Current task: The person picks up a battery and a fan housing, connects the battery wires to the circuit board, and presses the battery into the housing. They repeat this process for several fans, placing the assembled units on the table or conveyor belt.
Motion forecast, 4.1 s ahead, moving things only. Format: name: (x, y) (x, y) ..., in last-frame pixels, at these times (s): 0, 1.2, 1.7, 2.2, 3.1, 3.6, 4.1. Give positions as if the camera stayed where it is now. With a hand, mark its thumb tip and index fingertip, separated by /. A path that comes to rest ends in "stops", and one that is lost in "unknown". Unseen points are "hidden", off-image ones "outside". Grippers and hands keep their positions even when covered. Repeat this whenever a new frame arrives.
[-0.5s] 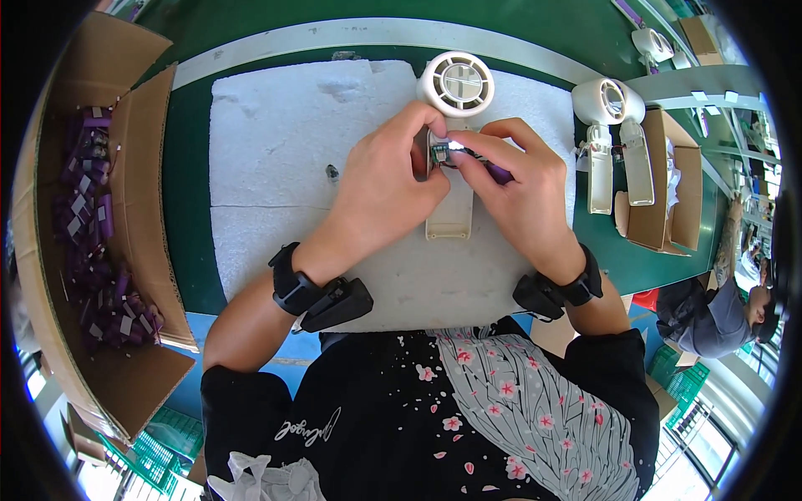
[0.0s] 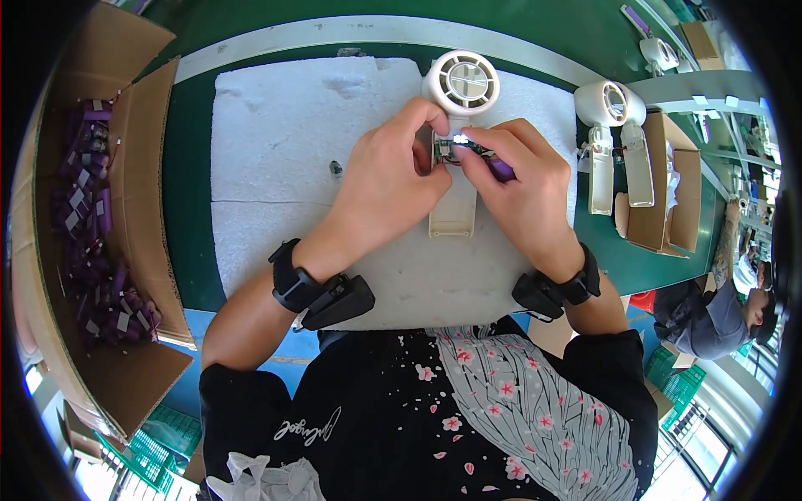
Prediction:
purple battery pack with wires: (500, 168) (487, 166) (485, 168) (486, 165) (512, 162) (505, 176) (518, 207)
small white adhesive backing paper: hidden (548, 155) (552, 152) (539, 157) (547, 15) stops
left hand: (434, 169)/(435, 135) (427, 157)/(451, 132) (420, 161)/(450, 137) (427, 154)/(452, 131) (448, 147)/(471, 127) (445, 147)/(470, 122) (445, 158)/(470, 128)
right hand: (466, 155)/(469, 134) (512, 183)/(508, 157) (508, 184)/(506, 174) (508, 184)/(512, 175) (585, 76)/(589, 58) (505, 186)/(493, 149) (534, 235)/(499, 137)

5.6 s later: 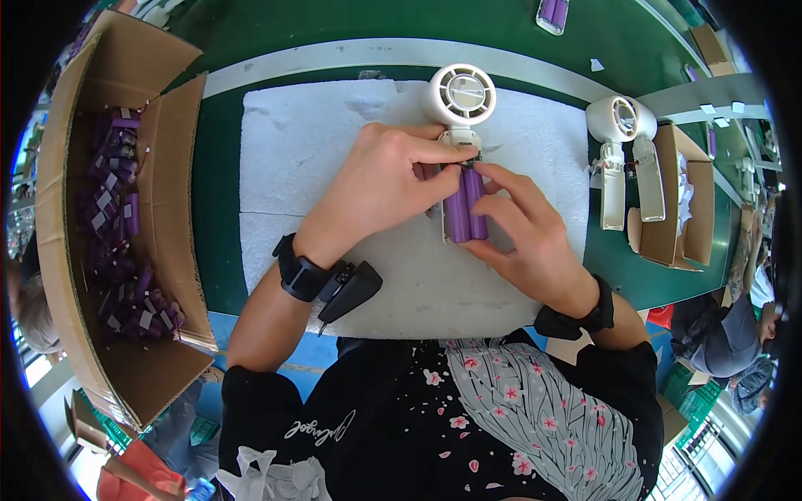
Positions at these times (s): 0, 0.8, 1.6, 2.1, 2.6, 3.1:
white handheld fan housing: (461, 140) (462, 140) (458, 142) (449, 140) (459, 144) (472, 10)
purple battery pack with wires: (466, 205) (465, 206) (459, 206) (449, 196) (457, 209) (480, 39)
left hand: (446, 170)/(469, 147) (455, 199)/(474, 147) (451, 198)/(462, 152) (435, 187)/(446, 140) (445, 196)/(460, 147) (395, 107)/(377, 52)
right hand: (471, 241)/(477, 209) (470, 244)/(497, 220) (457, 240)/(464, 182) (452, 221)/(454, 176) (457, 213)/(463, 190) (494, 103)/(494, 52)

